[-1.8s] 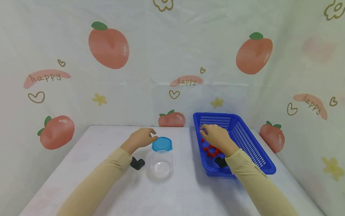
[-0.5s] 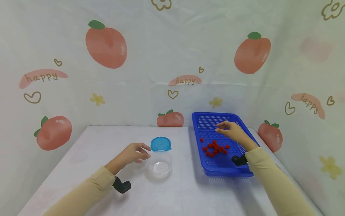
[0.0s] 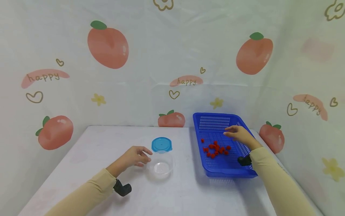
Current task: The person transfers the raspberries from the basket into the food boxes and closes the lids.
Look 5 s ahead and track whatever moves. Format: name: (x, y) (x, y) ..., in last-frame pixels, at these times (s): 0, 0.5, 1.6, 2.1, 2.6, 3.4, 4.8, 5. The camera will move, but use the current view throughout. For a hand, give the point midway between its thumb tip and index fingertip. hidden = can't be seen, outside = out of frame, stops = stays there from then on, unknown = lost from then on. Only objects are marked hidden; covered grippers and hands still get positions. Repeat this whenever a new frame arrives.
red raspberry: (229, 148) (229, 148) (229, 148) (228, 148) (228, 148) (227, 145) (205, 122) (197, 124)
right hand: (224, 132) (227, 137) (229, 147) (230, 150) (230, 151) (229, 149) (204, 123) (196, 126)

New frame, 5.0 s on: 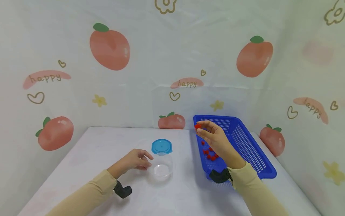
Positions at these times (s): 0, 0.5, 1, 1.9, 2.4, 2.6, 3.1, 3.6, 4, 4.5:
red raspberry: (198, 126) (178, 146) (170, 158) (169, 161) (169, 161) (163, 171) stops
right hand: (197, 128) (175, 148) (167, 160) (167, 162) (167, 162) (167, 162) (167, 162) (167, 162) (169, 158) (197, 129)

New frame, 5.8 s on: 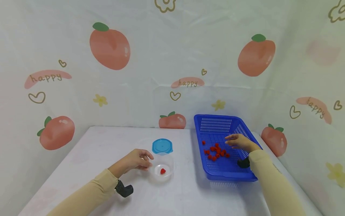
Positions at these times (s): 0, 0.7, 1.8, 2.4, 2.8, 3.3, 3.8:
red raspberry: (227, 155) (227, 155) (227, 156) (228, 148) (226, 136) (217, 127) (204, 129)
right hand: (225, 142) (228, 153) (229, 158) (228, 151) (225, 138) (217, 128) (202, 131)

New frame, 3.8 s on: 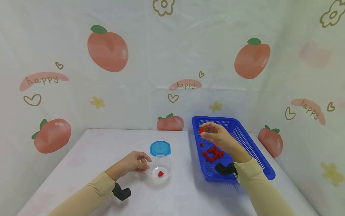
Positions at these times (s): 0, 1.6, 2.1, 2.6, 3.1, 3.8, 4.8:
red raspberry: (202, 130) (170, 166) (169, 167) (169, 166) (156, 178) stops
right hand: (200, 133) (166, 168) (166, 169) (165, 168) (165, 168) (165, 167) (171, 159)

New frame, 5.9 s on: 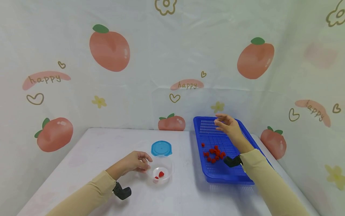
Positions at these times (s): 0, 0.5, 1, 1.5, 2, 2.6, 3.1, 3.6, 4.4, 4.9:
red raspberry: (223, 154) (223, 154) (223, 154) (223, 154) (224, 153) (224, 153) (223, 146) (223, 136) (218, 124) (208, 125)
right hand: (214, 119) (220, 134) (222, 147) (224, 154) (224, 156) (224, 157) (223, 149) (222, 138) (218, 125) (207, 126)

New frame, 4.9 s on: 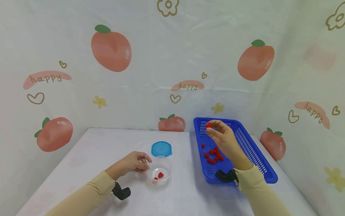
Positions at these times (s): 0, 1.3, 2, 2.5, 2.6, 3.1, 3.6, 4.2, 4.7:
red raspberry: (209, 125) (172, 164) (170, 167) (169, 167) (169, 167) (165, 177) stops
right hand: (208, 127) (169, 166) (167, 169) (166, 169) (166, 170) (167, 170) (167, 170) (167, 168) (171, 162)

